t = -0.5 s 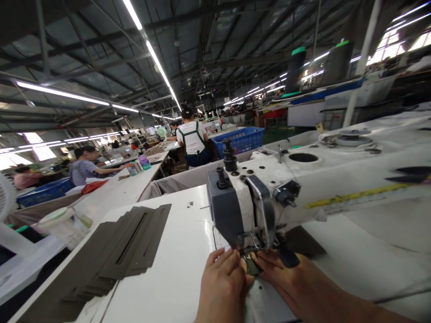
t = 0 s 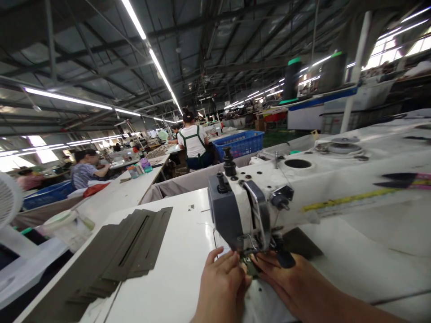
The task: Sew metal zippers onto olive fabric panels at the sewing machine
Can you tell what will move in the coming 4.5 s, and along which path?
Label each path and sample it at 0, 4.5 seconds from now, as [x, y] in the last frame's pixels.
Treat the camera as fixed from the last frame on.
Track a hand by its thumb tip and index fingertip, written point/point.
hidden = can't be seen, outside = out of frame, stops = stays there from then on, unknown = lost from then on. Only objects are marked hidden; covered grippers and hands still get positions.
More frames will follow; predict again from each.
olive fabric panel with metal zipper: [279, 251] outside
left hand: [249, 272]/[251, 280] [248, 292]/[255, 281]
right hand: [266, 266]/[253, 276] [293, 246]/[293, 247]

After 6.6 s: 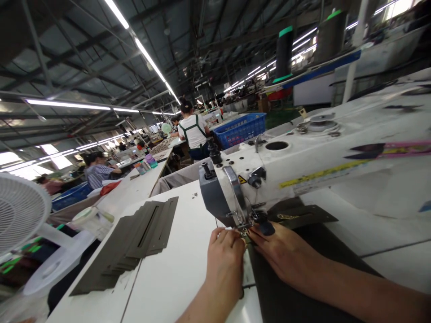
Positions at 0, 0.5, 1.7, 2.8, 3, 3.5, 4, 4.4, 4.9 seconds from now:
olive fabric panel with metal zipper: [296, 235] [290, 226] [270, 301] [314, 298] [305, 290] [301, 273] [282, 285] [286, 292] [302, 304]
left hand: [242, 240]/[247, 247] [245, 239]/[245, 245] [247, 289]/[256, 289] [252, 298]/[259, 306] [252, 294]/[263, 282] [251, 262]/[254, 263] [241, 260]/[247, 255] [249, 253]/[256, 247] [253, 255]/[257, 252]
right hand: [259, 243]/[243, 238] [259, 238]/[247, 243] [290, 288]/[286, 302] [306, 252]/[295, 247] [306, 256]/[291, 245] [286, 210]/[297, 219] [264, 246]/[249, 237] [264, 250]/[247, 241] [263, 251]/[250, 243]

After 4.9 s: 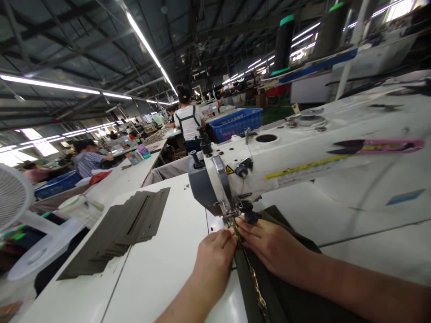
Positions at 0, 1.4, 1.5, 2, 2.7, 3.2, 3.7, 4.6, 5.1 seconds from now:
olive fabric panel with metal zipper: [276, 283] [274, 243] [270, 239] [268, 226] [262, 218] [257, 229] [253, 234] [253, 233] [256, 226]
left hand: [236, 241]/[241, 239] [242, 265]/[246, 259] [242, 264]/[245, 257] [236, 251]/[241, 248] [234, 237]/[238, 235] [233, 245]/[239, 245] [236, 246]/[239, 239] [231, 248]/[240, 240] [229, 250]/[242, 243]
right hand: [247, 238]/[235, 231] [260, 283]/[241, 260] [260, 283]/[242, 257] [256, 262]/[239, 240] [242, 233]/[226, 228] [241, 230]/[231, 224] [244, 225]/[241, 225] [245, 216]/[246, 220] [274, 234]/[264, 231]

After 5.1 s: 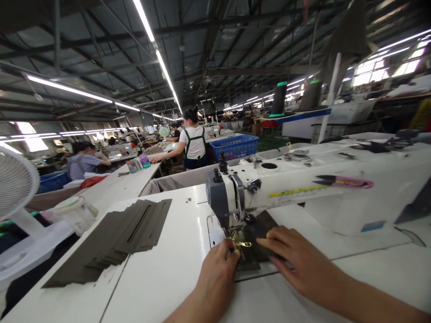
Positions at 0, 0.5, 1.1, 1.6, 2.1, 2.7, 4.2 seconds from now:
olive fabric panel with metal zipper: [257, 240] [260, 240] [253, 248] [252, 232] [252, 244] [264, 235] [261, 232]
left hand: [231, 263]/[244, 257] [230, 262]/[243, 256] [236, 257]/[243, 249] [235, 248]/[233, 252] [236, 260]/[242, 250] [237, 259]/[243, 259] [235, 255]/[239, 253]
right hand: [273, 248]/[264, 246] [269, 259]/[271, 267] [240, 238]/[239, 238] [239, 238]/[240, 243] [243, 229]/[244, 236] [254, 261]/[234, 252] [249, 250]/[234, 244]

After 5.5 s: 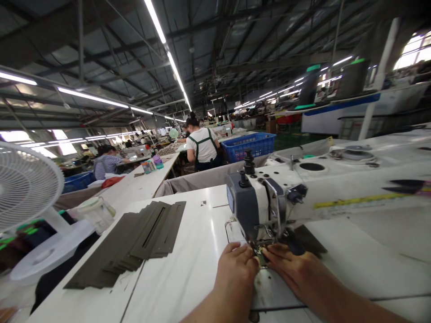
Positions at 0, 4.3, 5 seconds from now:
olive fabric panel with metal zipper: [290, 244] [322, 299] [326, 274]
left hand: [260, 259]/[260, 265] [255, 273]/[262, 264] [261, 266]/[268, 269]
right hand: [278, 257]/[264, 263] [294, 241]/[294, 242] [281, 264]/[263, 259]

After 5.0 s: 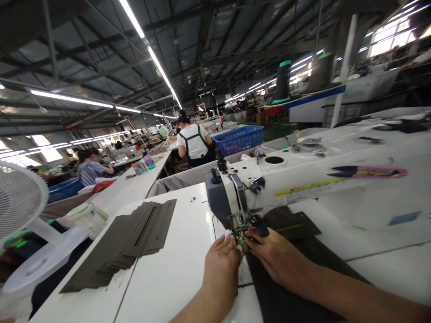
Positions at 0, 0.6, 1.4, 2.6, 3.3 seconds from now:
olive fabric panel with metal zipper: [293, 251] [288, 249] [288, 246] [307, 268] outside
left hand: [241, 251]/[247, 254] [239, 247]/[244, 254] [238, 245]/[242, 246] [261, 300]/[261, 305] outside
right hand: [257, 248]/[243, 245] [256, 244]/[243, 244] [254, 241]/[239, 240] [288, 302]/[273, 263] [365, 318]/[312, 282]

